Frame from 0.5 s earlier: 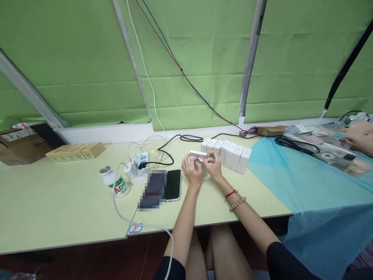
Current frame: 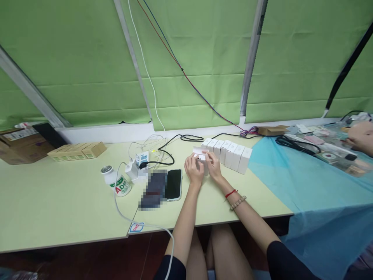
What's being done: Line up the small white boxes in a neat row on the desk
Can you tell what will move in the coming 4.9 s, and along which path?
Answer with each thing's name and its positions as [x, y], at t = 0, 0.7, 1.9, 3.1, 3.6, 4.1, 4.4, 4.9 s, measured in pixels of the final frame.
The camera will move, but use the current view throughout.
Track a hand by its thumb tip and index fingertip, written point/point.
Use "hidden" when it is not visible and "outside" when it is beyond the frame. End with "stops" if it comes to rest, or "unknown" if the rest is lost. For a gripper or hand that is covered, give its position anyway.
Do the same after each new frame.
small white box: [199, 157] [199, 156] [198, 159] [200, 158] [197, 149] stops
left hand: [199, 162]/[199, 157] [199, 163]/[199, 159] [199, 162]/[198, 159] [205, 163]/[194, 152] [201, 159]/[190, 150] [202, 161]/[199, 155] [202, 161]/[198, 151] [203, 156]/[197, 152]
right hand: [206, 156]/[203, 153] [206, 157]/[203, 153] [206, 159]/[202, 157] [205, 158]/[202, 155] [201, 160]/[197, 160] [202, 161]/[199, 161] [204, 160]/[201, 158] [204, 159]/[201, 155]

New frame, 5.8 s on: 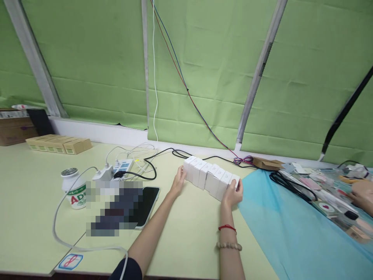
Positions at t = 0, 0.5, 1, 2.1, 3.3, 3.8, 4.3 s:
small white box: [188, 167] [178, 166] [156, 161] stops
row of small white boxes: [213, 180] [200, 176] [175, 168] hidden [176, 169] stops
left hand: [186, 171]/[185, 166] [175, 172]/[170, 164] [181, 183]/[174, 177] [186, 187]/[180, 178] [188, 190]/[186, 180] [188, 181]/[187, 185] [192, 180]/[192, 182]
right hand: [236, 181]/[240, 179] [220, 175]/[224, 171] [192, 168]/[198, 165] unknown

